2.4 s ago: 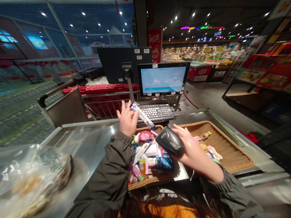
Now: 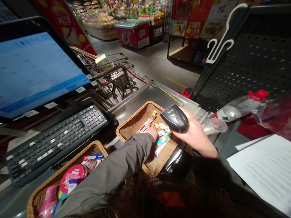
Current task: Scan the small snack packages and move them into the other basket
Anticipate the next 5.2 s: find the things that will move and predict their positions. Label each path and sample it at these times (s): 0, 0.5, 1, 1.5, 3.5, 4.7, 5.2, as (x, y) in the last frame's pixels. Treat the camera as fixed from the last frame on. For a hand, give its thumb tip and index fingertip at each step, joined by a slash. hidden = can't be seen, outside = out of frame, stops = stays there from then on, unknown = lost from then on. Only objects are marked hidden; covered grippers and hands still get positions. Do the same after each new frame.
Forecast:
black barcode scanner: (175, 119) (168, 123) (110, 172) (68, 215) hidden (163, 131) (167, 125)
white and blue snack stick: hidden (146, 111) (83, 141) (35, 183) (51, 195) hidden hidden
left hand: (157, 134)/(159, 133) (136, 116)/(137, 120) (68, 157)/(80, 155) (4, 209)/(29, 197) (53, 212)/(52, 209) (138, 138)/(141, 134) unknown
right hand: (171, 128)/(171, 111) (162, 133)/(164, 115) (115, 182)/(100, 168) outside/(59, 214) unknown

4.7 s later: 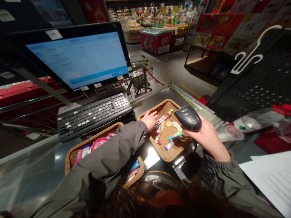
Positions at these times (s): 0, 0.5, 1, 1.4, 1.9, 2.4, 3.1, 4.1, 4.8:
black barcode scanner: (188, 118) (191, 115) (193, 114) (184, 115) (140, 146) (101, 169) (96, 174) (109, 162) (181, 126)
pink candy with ring handle: hidden hidden hidden (155, 98) (98, 132) (51, 160) (52, 157) (88, 173) hidden
right hand: (182, 126)/(184, 114) (186, 123)/(187, 111) (188, 122)/(189, 110) (179, 123)/(181, 109) (143, 154)/(131, 137) (109, 178)/(89, 164) (102, 186)/(86, 172) (114, 174)/(105, 163) (176, 136)/(177, 122)

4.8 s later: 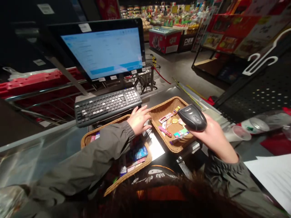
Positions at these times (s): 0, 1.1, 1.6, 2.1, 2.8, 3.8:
black barcode scanner: (192, 117) (202, 111) (194, 114) (161, 125) (128, 144) (128, 146)
pink candy tube: (165, 131) (162, 131) (165, 106) (122, 109) (92, 127) (115, 149)
left hand: (150, 126)/(151, 121) (168, 124)/(169, 122) (160, 101)/(156, 102) (105, 113)/(99, 114) (68, 138)/(58, 140) (100, 154)/(97, 156)
right hand: (187, 127)/(188, 114) (198, 118)/(200, 105) (190, 122)/(191, 107) (161, 134)/(155, 117) (130, 155)/(120, 140) (129, 158)/(124, 146)

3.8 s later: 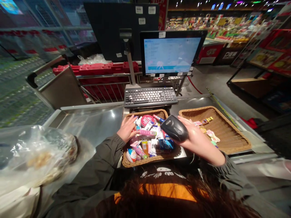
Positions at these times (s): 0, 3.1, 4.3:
black barcode scanner: (174, 128) (268, 126) (193, 118)
pink candy tube: (145, 133) hidden (148, 141)
multicolored striped candy pack: hidden (203, 119) (151, 94)
left hand: (139, 131)/(135, 132) (209, 122)/(209, 122) (139, 104)/(138, 108)
right hand: (174, 138)/(170, 128) (258, 130)/(264, 120) (186, 129)/(190, 105)

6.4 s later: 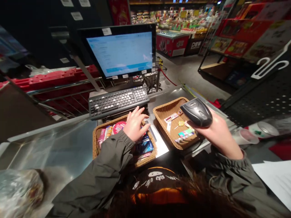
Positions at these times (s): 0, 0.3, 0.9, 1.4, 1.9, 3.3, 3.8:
black barcode scanner: (196, 113) (219, 114) (224, 111) (223, 110) (203, 105) (128, 133) (133, 130)
green and teal candy pack: (186, 133) (186, 133) (186, 133) (189, 121) (170, 94) (94, 99) (109, 117)
left hand: (148, 124)/(148, 119) (177, 121)/(175, 117) (184, 136)/(185, 131) (186, 121)/(187, 116) (163, 98)/(163, 92) (84, 110)/(79, 100) (101, 124)/(98, 118)
right hand: (189, 122)/(191, 108) (210, 122)/(215, 107) (217, 118)/(221, 105) (215, 115)/(220, 104) (193, 114)/(200, 96) (131, 142)/(117, 116) (135, 141)/(126, 122)

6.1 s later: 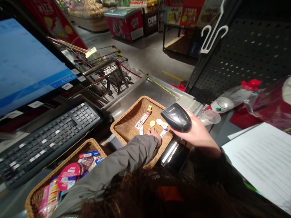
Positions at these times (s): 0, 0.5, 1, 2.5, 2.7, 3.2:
black barcode scanner: (176, 117) (174, 117) (173, 119) outside outside outside
white and blue snack stick: (164, 132) (163, 132) (162, 132) outside outside (27, 205)
right hand: (170, 128)/(173, 109) (169, 129)/(171, 109) (167, 131)/(169, 113) outside outside outside

